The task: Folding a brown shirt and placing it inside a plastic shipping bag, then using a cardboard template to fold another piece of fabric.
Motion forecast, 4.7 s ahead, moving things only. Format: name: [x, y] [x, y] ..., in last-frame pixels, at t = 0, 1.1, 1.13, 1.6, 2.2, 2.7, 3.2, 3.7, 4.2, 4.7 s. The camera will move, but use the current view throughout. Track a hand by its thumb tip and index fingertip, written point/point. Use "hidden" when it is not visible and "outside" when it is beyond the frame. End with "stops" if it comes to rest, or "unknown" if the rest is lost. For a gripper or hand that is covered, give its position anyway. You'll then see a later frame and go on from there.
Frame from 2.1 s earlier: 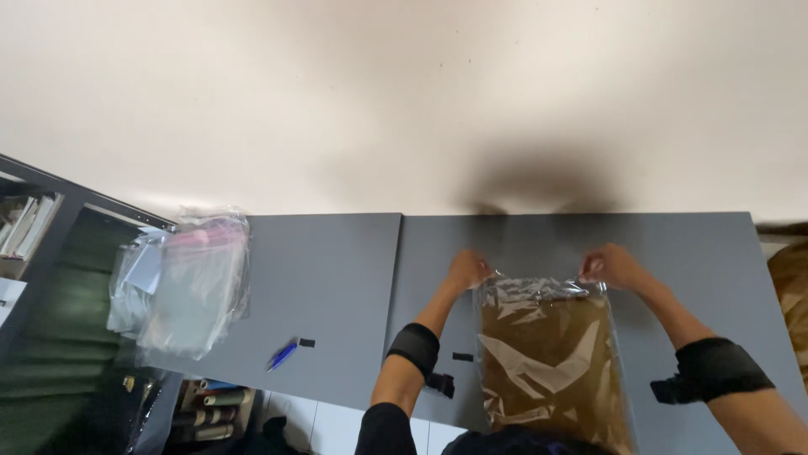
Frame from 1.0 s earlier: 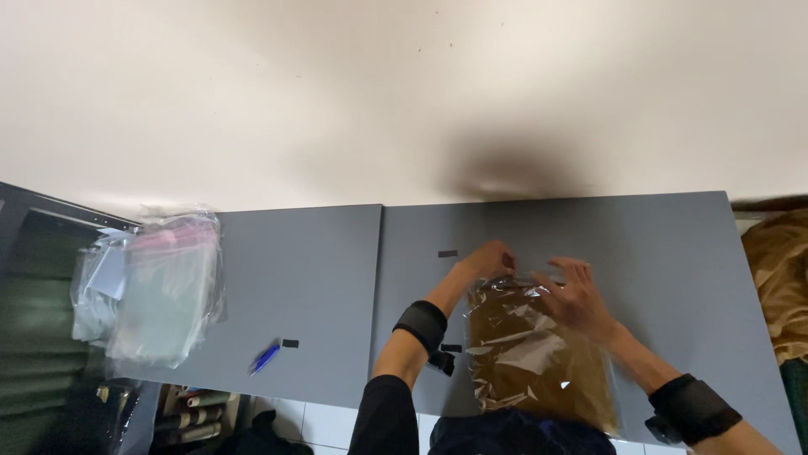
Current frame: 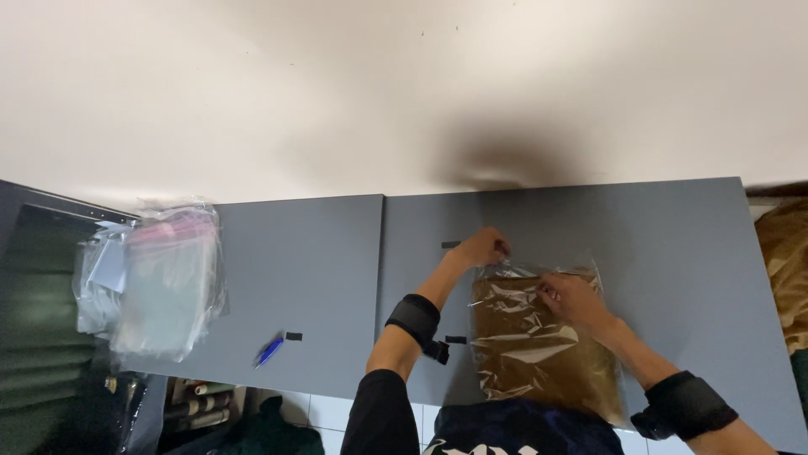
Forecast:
left hand: [505, 259]/[508, 254] [513, 259]/[516, 250] [515, 262]/[520, 249] [541, 275]/[548, 265] [544, 257]/[543, 254] [542, 257]/[537, 252] [543, 307]/[540, 284] [528, 319]/[535, 284] stops
right hand: [539, 293]/[540, 288] [542, 307]/[532, 285] [542, 308]/[531, 283] [538, 306]/[531, 289] [547, 289]/[545, 272] [557, 265]/[552, 252] [545, 264]/[544, 257] [544, 260]/[541, 249] [537, 272]/[534, 269] [537, 269]/[533, 264]

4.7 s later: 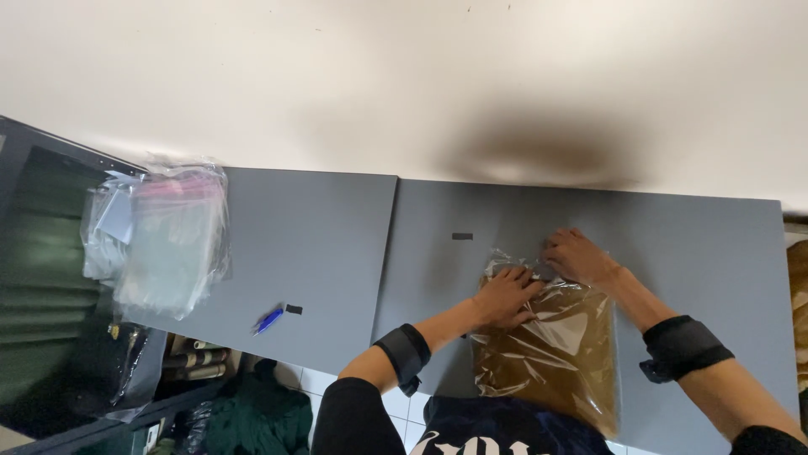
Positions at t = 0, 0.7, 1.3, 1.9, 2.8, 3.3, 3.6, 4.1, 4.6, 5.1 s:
brown shirt in clear plastic bag: [545, 341] [545, 341] [544, 339] [544, 340] [549, 336] [548, 338] [549, 335] [545, 336] [542, 326] [551, 326]
left hand: [534, 316]/[542, 284] [532, 315]/[541, 281] [529, 315]/[543, 281] [526, 278]/[525, 262] [526, 306]/[525, 280] [521, 300]/[521, 276] [521, 303]/[523, 276] [508, 290]/[510, 265] [478, 244]/[462, 229] [483, 250]/[477, 249]
right hand: [550, 264]/[546, 258] [550, 259]/[551, 259] [552, 252]/[550, 252] [549, 249]/[540, 238] [529, 249]/[532, 247] [516, 256]/[518, 246] [516, 246]/[521, 245] [548, 225]/[555, 231] [605, 253]/[610, 246] [609, 257]/[614, 251]

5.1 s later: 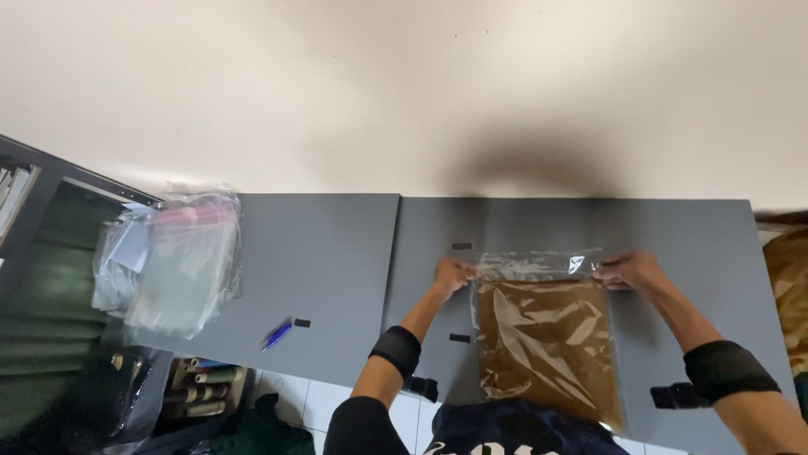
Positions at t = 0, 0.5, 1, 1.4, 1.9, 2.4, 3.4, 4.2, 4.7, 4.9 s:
brown shirt in clear plastic bag: [545, 339] [549, 339] [544, 334] [541, 312] [541, 312] [541, 312] [533, 316] stops
left hand: [477, 271]/[471, 270] [482, 273]/[479, 267] [480, 258]/[478, 257] [472, 250]/[454, 235] [525, 353]/[509, 299] [525, 319]/[521, 281] [476, 243]/[458, 228] [478, 242]/[479, 238] [469, 239]/[476, 239] [468, 240]/[474, 243]
right hand: [596, 271]/[600, 266] [600, 267]/[599, 272] [596, 258]/[595, 258] [608, 249]/[626, 228] [538, 348]/[560, 304] [537, 316]/[541, 282] [584, 251]/[615, 237] [592, 254]/[593, 247] [605, 259]/[597, 255] [606, 266]/[596, 261]

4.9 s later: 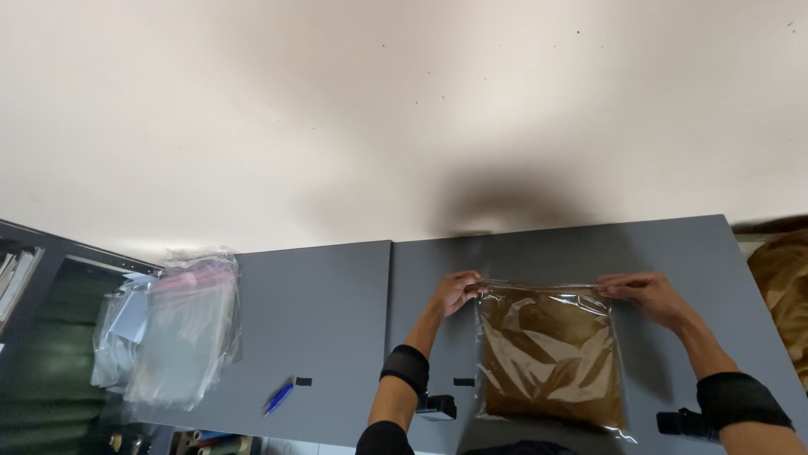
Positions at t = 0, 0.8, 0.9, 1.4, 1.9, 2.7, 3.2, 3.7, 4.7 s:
brown shirt in clear plastic bag: [547, 353] [546, 358] [548, 360] [448, 286] [350, 291] [335, 298] [333, 303] [318, 308] [319, 301]
left hand: [475, 276]/[481, 278] [481, 299]/[485, 275] [487, 304]/[490, 280] [392, 304]/[391, 279] [371, 357]/[371, 349] [318, 304]/[302, 278] [312, 272]/[305, 277] [317, 284]/[308, 265] [332, 325]/[309, 284]
right hand: [614, 289]/[603, 285] [599, 292]/[590, 287] [598, 287]/[590, 288] [504, 216]/[498, 222] [406, 240]/[403, 238] [415, 269]/[414, 273] [344, 319]/[352, 286] [328, 312]/[332, 281] [384, 293]/[405, 274]

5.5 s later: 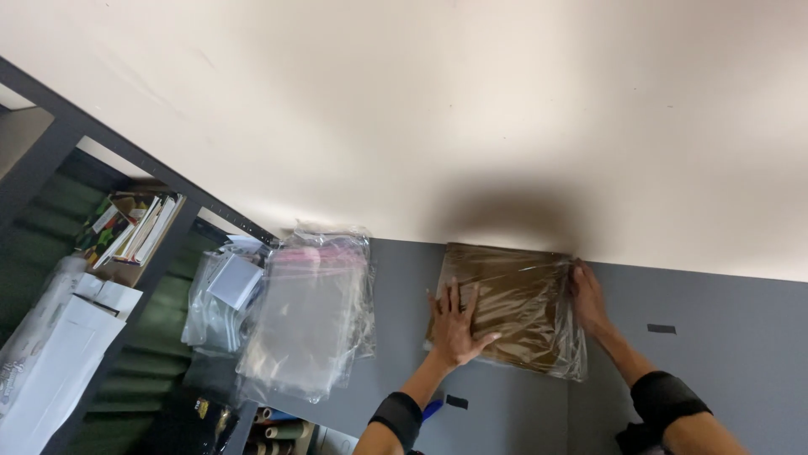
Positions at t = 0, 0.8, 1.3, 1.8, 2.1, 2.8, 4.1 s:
brown shirt in clear plastic bag: [508, 307] [507, 298] [507, 298] [507, 298] [507, 298] [507, 298] [484, 298]
left hand: [500, 335]/[474, 285] [479, 281]/[468, 252] [482, 286]/[472, 257] [484, 289]/[468, 261] [496, 310]/[471, 263] [503, 324]/[484, 270] [430, 278]/[416, 283]
right hand: [579, 269]/[576, 258] [477, 301]/[488, 265] [500, 293]/[523, 261] [484, 317]/[502, 279] [524, 317]/[545, 280] [559, 302]/[585, 273] [714, 401]/[738, 376]

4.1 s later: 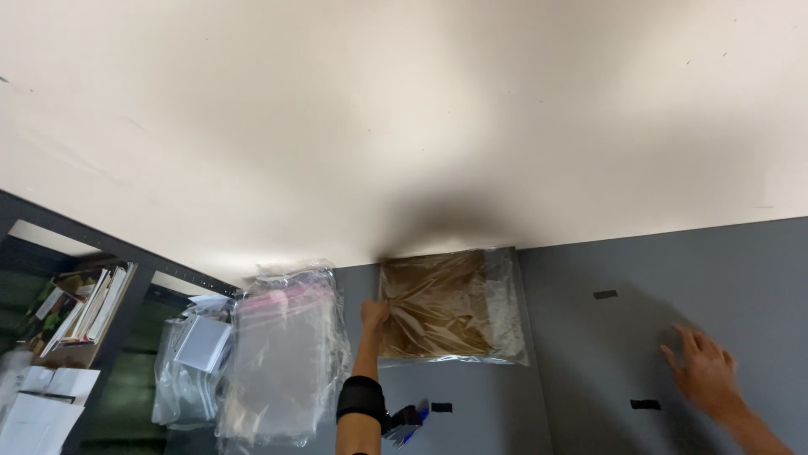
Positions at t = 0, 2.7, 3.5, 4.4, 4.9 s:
brown shirt in clear plastic bag: [444, 307] [448, 285] stops
cardboard folding template: hidden hidden [779, 313] [765, 324] [737, 307]
left hand: [389, 300]/[378, 309] [731, 333]/[694, 288] [723, 365]/[745, 333] [702, 386]/[683, 367] unknown

